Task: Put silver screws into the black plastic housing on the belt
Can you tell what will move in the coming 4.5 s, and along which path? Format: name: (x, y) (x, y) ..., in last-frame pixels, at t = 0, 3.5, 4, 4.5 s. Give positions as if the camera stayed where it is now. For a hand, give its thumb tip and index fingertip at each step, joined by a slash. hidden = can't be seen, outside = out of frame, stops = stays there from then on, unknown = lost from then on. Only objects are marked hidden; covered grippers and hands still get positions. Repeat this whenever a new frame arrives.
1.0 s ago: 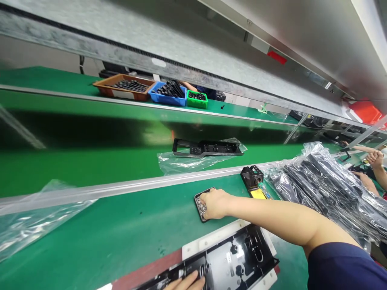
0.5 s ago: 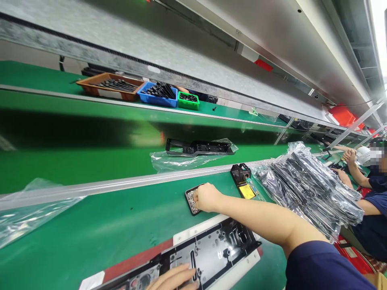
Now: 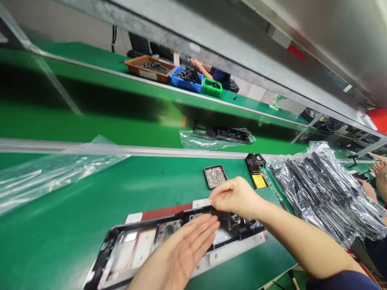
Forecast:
right hand: (213, 204)/(206, 202) (213, 245)/(205, 242) (213, 241)/(203, 240) (218, 216)/(211, 216)

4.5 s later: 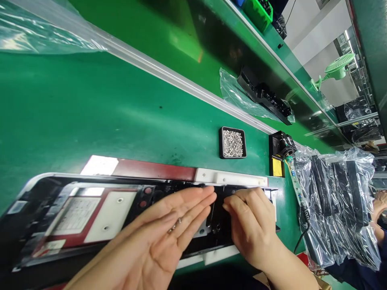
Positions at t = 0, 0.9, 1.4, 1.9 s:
right hand: (234, 206)/(225, 203) (241, 226)/(229, 216) (214, 249)/(201, 241) (231, 239)/(224, 233)

